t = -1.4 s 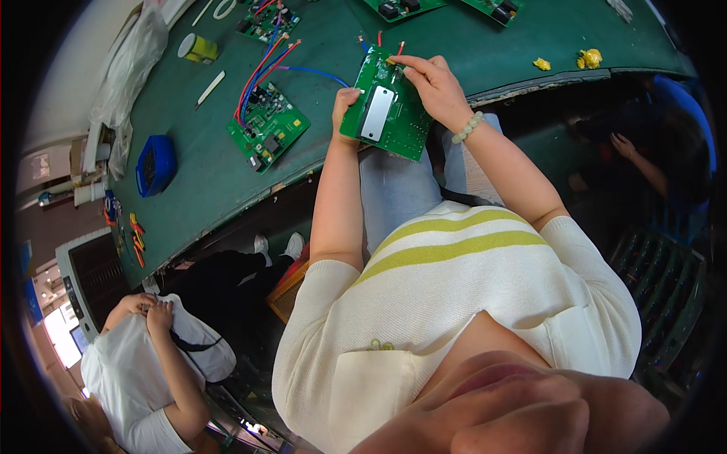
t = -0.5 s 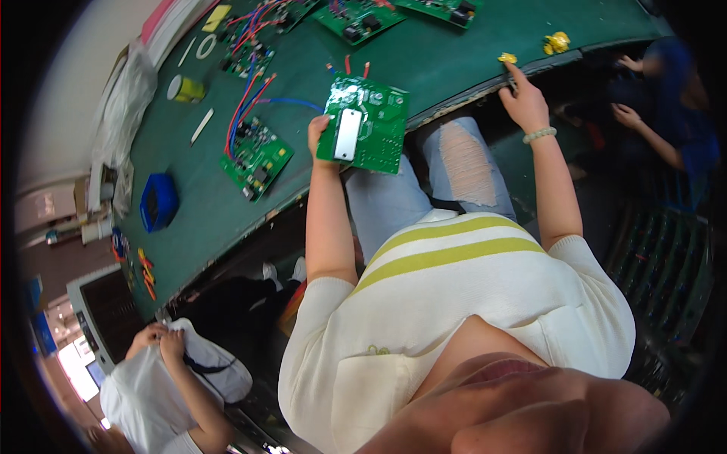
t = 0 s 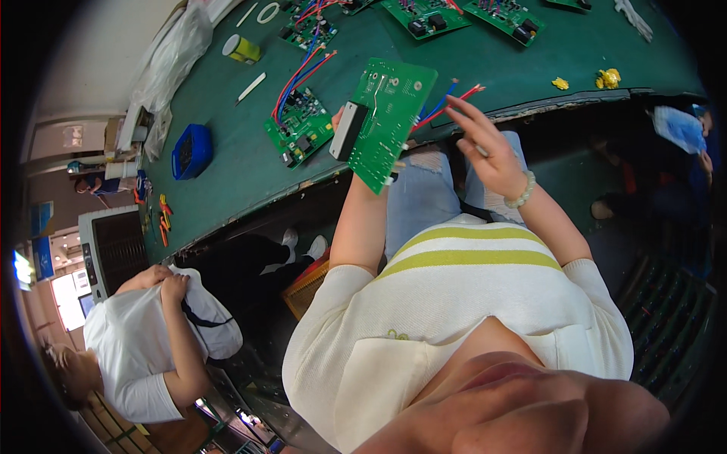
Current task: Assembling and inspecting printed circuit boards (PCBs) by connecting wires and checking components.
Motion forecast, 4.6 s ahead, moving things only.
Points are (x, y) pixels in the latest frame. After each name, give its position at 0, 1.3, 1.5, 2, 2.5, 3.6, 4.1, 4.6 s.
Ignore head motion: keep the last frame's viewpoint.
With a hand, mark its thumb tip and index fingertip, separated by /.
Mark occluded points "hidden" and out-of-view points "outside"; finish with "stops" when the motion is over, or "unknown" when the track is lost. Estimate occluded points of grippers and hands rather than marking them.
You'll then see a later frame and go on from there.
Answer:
green circuit board with red and blue wires: (386, 123) (399, 81) (451, 81) (569, 48) (622, 41) (614, 44) stops
white-handled utility knife: (480, 150) hidden hidden (630, 82) hidden hidden (460, 80) (469, 73)
left hand: (353, 105)/(374, 98) (380, 104)/(393, 103) (404, 93)/(451, 84) (418, 105)/(429, 100) (431, 122)/(428, 106) (433, 118)/(429, 106) (437, 122)/(429, 109) (442, 112)/(432, 107)
right hand: (466, 144)/(451, 114) (486, 119)/(479, 105) (512, 94)/(510, 82) (621, 68)/(617, 62) (653, 52)/(652, 52) (495, 41)/(498, 55) (459, 78)/(469, 78) (464, 72)/(479, 73)

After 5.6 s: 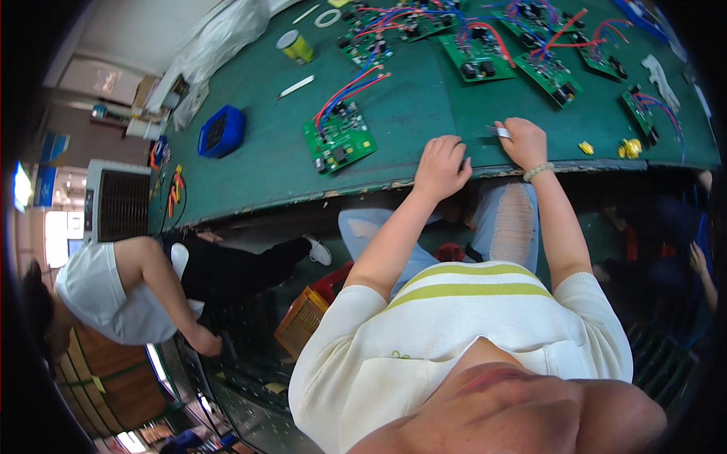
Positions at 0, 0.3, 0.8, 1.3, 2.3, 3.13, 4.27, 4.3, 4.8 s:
green circuit board with red and blue wires: (641, 116) (641, 116) (641, 116) (641, 116) (640, 104) (643, 120) (432, 129) stops
white-handled utility knife: (503, 133) (507, 121) (506, 121) (505, 124) (637, 91) hidden (528, 183) (532, 185) (558, 164)
left hand: (468, 161)/(466, 148) (459, 151)/(453, 133) (466, 132)/(448, 102) (461, 130)/(456, 116) (457, 124)/(455, 122) (469, 117)/(464, 119) (480, 114)/(467, 86) (482, 116)/(472, 93) (486, 141)/(490, 134)
right hand: (500, 125)/(511, 134) (505, 118)/(514, 127) (506, 117)/(515, 121) (505, 123)/(509, 117) (637, 100)/(642, 89) (670, 114)/(671, 100) (513, 179)/(509, 172) (518, 180)/(513, 173) (554, 170)/(549, 162)

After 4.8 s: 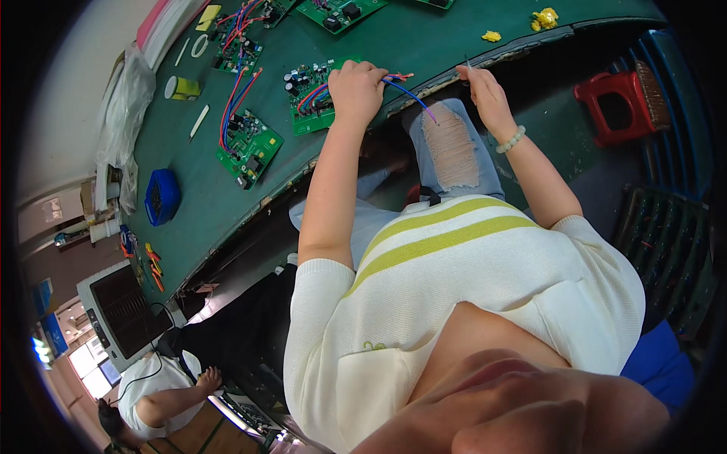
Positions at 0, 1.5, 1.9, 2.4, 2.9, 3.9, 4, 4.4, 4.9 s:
white-handled utility knife: (469, 68) (427, 44) (421, 43) (428, 44) (429, 48) (423, 50) (426, 48) (424, 52) (431, 45)
right hand: (466, 76)/(459, 70) (397, 52)/(404, 50) (394, 58)/(402, 53) (399, 55)/(410, 49) (397, 60)/(410, 55) (395, 58)/(405, 53) (396, 53)/(407, 49) (397, 62)/(408, 57) (401, 54)/(414, 52)

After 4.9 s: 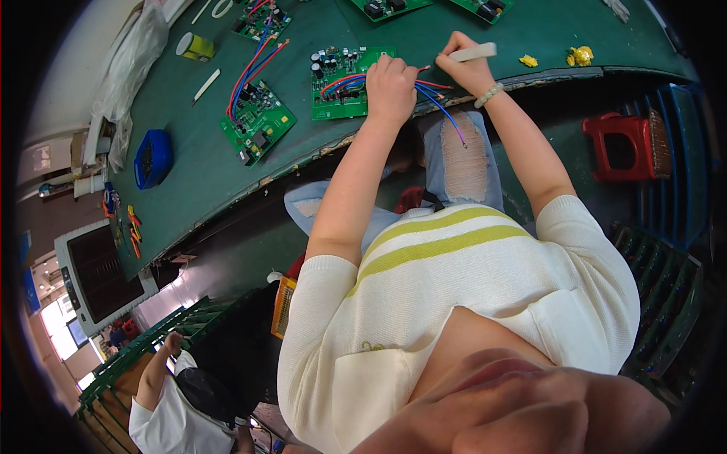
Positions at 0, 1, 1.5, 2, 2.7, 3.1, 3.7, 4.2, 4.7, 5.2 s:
white-handled utility knife: (468, 53) (464, 59) (460, 61) (467, 62) (463, 67) (461, 59) (472, 60) stops

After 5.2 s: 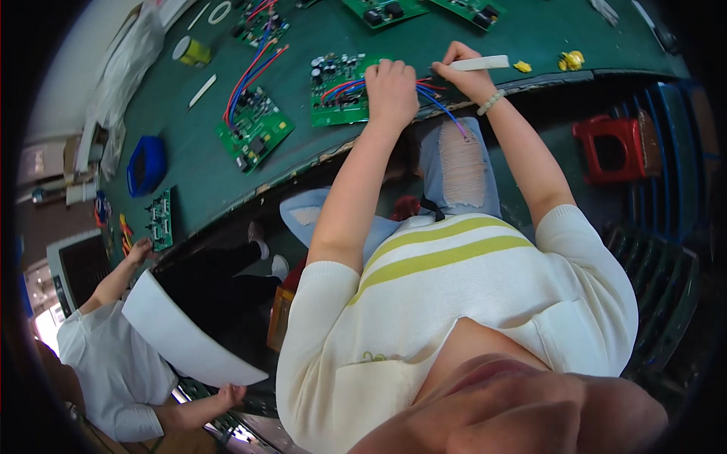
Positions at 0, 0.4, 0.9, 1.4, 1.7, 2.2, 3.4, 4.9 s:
right hand: (435, 67)/(448, 68) (434, 78)/(446, 75) (437, 73)/(449, 72) (430, 71)/(445, 70) (430, 65)/(445, 65) (443, 51)/(456, 53) (433, 55)/(446, 58) (432, 59)/(443, 59)

